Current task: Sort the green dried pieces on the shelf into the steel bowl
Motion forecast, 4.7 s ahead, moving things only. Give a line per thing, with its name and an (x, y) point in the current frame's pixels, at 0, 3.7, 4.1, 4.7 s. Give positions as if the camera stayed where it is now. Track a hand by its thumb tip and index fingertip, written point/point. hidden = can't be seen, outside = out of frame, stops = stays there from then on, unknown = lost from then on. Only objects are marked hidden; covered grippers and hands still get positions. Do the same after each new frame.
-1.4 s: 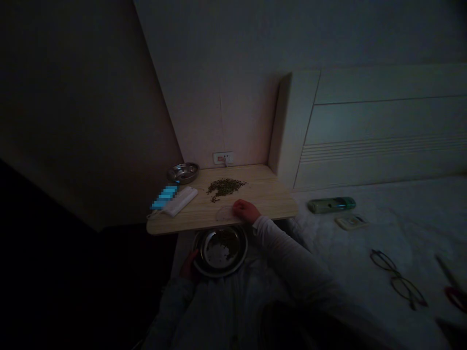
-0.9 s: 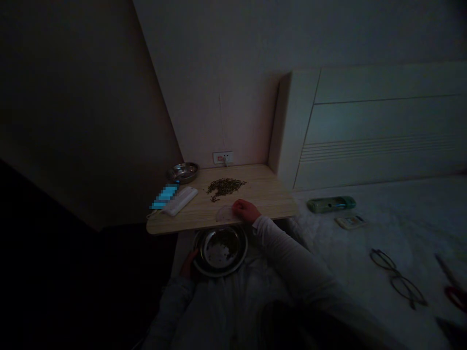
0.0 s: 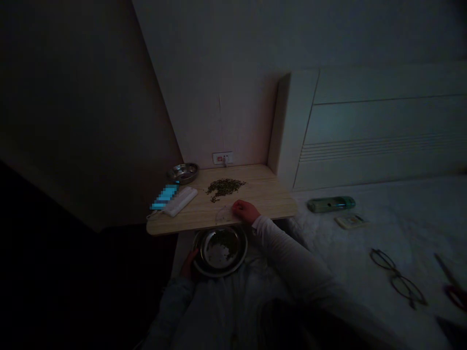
translucent plastic scraper card: (225, 213) (230, 208) (216, 216) (232, 206)
right hand: (233, 210)/(233, 210) (238, 205)/(237, 206) (224, 216)/(225, 215) (241, 207)/(242, 207)

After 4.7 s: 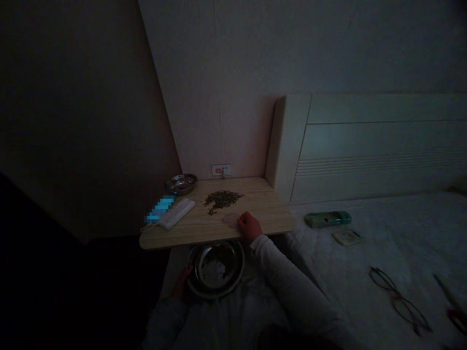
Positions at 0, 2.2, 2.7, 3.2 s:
large steel bowl: (215, 268) hidden (214, 275) (177, 298)
translucent plastic scraper card: (230, 220) (248, 205) stops
right hand: (239, 220)/(240, 221) (256, 205)/(256, 206) stops

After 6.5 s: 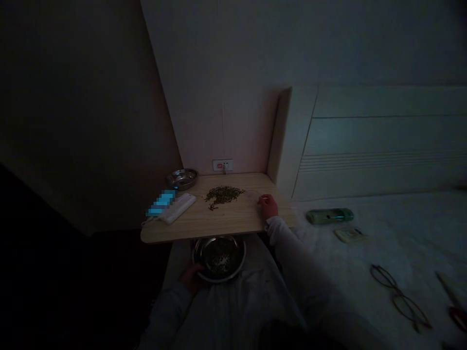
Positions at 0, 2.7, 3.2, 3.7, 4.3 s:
translucent plastic scraper card: (252, 196) (212, 207) (213, 210) (214, 214) (219, 217)
small bunch of green dried pieces: (213, 207) (209, 210) (210, 214) (212, 217) (216, 220)
right hand: (259, 196)/(260, 197) (222, 213)/(217, 209) (223, 215)/(218, 212) (225, 217)/(220, 215) (230, 219)/(225, 217)

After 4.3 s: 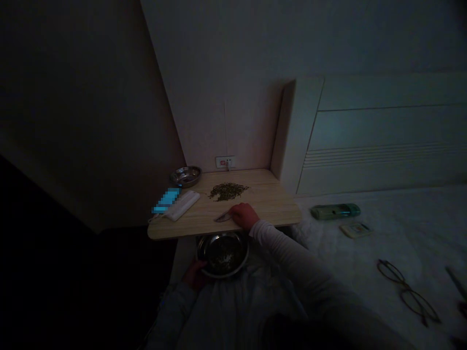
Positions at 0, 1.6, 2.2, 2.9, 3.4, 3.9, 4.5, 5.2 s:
translucent plastic scraper card: (223, 215) (240, 212) (236, 218) (226, 214) stops
right hand: (234, 217)/(229, 215) (250, 209)/(248, 212) (247, 216)/(246, 218) (234, 211)/(232, 214) (233, 213)/(231, 215) (233, 213)/(232, 215) (236, 211)/(232, 211) (236, 212)/(231, 211)

